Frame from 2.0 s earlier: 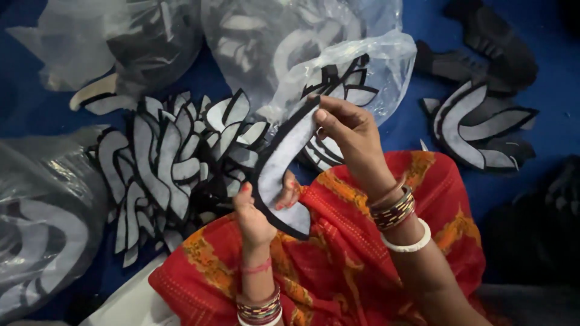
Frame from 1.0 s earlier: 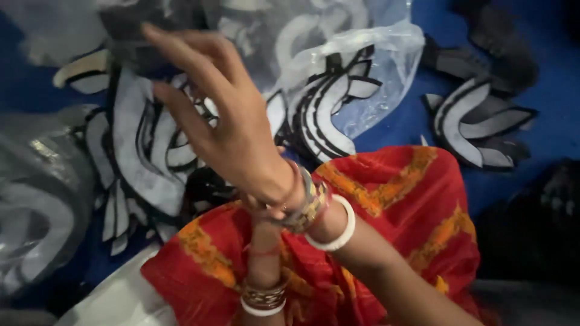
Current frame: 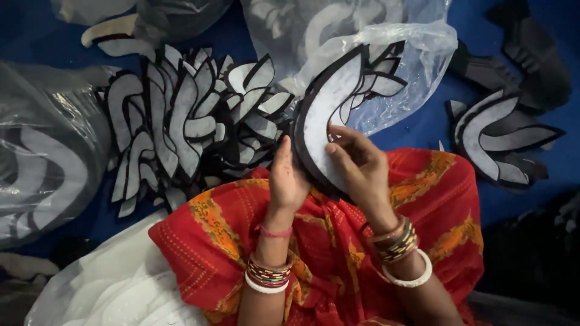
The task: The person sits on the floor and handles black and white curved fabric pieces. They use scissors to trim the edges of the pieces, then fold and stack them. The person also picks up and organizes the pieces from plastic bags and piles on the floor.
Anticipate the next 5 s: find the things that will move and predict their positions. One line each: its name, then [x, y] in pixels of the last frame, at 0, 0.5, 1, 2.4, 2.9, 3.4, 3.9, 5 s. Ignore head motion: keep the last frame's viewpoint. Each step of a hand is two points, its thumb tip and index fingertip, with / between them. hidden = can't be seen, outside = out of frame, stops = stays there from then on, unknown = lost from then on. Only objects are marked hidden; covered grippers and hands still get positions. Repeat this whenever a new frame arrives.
stack of curved black and white fabric pieces: [311, 136] [308, 143] [307, 141] [253, 135] [255, 135] [255, 135] [298, 150] [285, 146]
curved white fabric piece with black border: [318, 121] [313, 129] [311, 131] hidden hidden hidden hidden hidden
left hand: [284, 138]/[311, 125] [290, 140]/[318, 130] [288, 139]/[330, 130] [232, 137]/[255, 114] [235, 138]/[256, 117] [238, 140]/[262, 124] [271, 147]/[299, 147] [264, 148]/[292, 136]
right hand: [329, 149]/[331, 130] [324, 153]/[327, 135] [319, 157]/[323, 139] [306, 206]/[314, 157] [308, 201]/[316, 155] [308, 199]/[318, 157] [349, 119]/[344, 43] [322, 94]/[333, 72]

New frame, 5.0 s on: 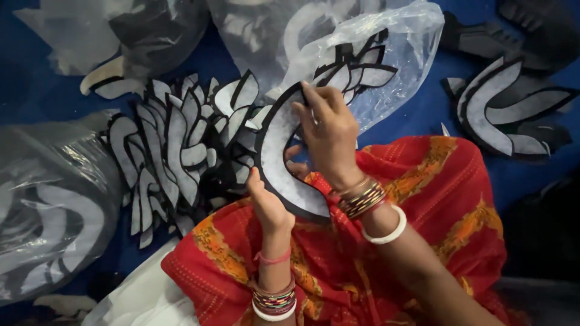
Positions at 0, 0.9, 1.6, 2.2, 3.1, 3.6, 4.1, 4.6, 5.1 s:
stack of curved black and white fabric pieces: [273, 161] [253, 162] [289, 168] [284, 171] [280, 160] [238, 174] [238, 171] [235, 170] [242, 170]
curved white fabric piece with black border: hidden [333, 106] [295, 150] [289, 158] [282, 152] hidden hidden hidden hidden
left hand: [255, 165]/[282, 148] [239, 173]/[255, 144] [262, 165]/[295, 147] [263, 169]/[302, 151] [263, 172]/[298, 156] [220, 179]/[243, 150] [222, 179]/[244, 151] [220, 178]/[234, 157] [228, 173]/[247, 160]
right hand: [297, 106]/[303, 83] [328, 137]/[345, 124] [314, 181]/[312, 158] [307, 190]/[304, 167] [301, 195]/[296, 170] [296, 239]/[303, 183] [297, 242]/[298, 186] [308, 230]/[300, 196] [315, 221]/[310, 188]

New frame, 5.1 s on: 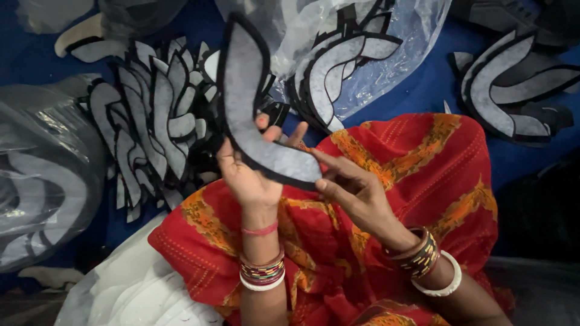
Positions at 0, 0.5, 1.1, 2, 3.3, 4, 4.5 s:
stack of curved black and white fabric pieces: [244, 129] [255, 125] [261, 126] [246, 143] [261, 139] [126, 201] [72, 210]
left hand: [229, 132]/[249, 117] [231, 137]/[263, 116] [236, 142]/[270, 129] [224, 150]/[260, 137] [243, 152]/[263, 136] [96, 214]/[113, 184] [65, 228]/[80, 175]
right hand: [320, 186]/[315, 152] [323, 182]/[317, 150] [321, 181]/[315, 154] [323, 153]/[319, 117] [300, 91]/[290, 52] [239, 109]/[234, 95] [334, 100]/[341, 90]

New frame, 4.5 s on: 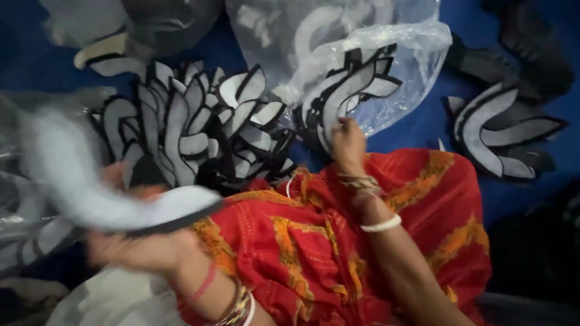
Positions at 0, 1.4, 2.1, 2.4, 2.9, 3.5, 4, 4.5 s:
stack of curved black and white fabric pieces: [95, 204] [296, 155] [258, 148] [251, 148] [250, 147] [254, 146] [254, 143] [275, 154]
curved white fabric piece with black border: [335, 101] [303, 141] hidden hidden hidden hidden hidden hidden
left hand: [88, 221]/[106, 171] [279, 152]/[300, 120] [239, 150]/[256, 121] [233, 152]/[252, 127] [233, 152]/[251, 128] [235, 154]/[259, 137] [235, 154]/[259, 139] [253, 159]/[280, 138]
right hand: [336, 126]/[342, 118] [317, 183]/[315, 160] [300, 205]/[312, 158] [304, 207]/[309, 162] [312, 207]/[316, 157] [314, 200]/[310, 166] [314, 197]/[311, 165] [310, 122]/[303, 111]

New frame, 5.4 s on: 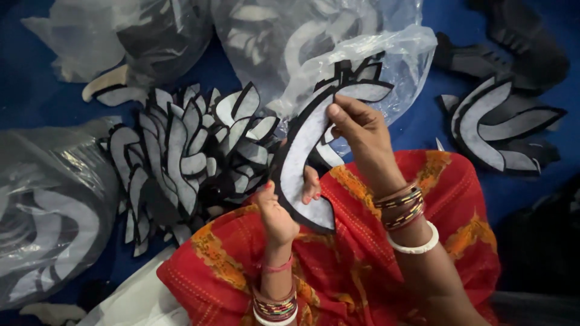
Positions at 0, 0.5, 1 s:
stack of curved black and white fabric pieces: [293, 163] [294, 162] [279, 166]
left hand: [266, 180]/[299, 150] [266, 176]/[303, 164] [258, 169]/[288, 164]
right hand: [334, 111]/[327, 100] [329, 106]/[322, 104] [316, 109]/[312, 106]

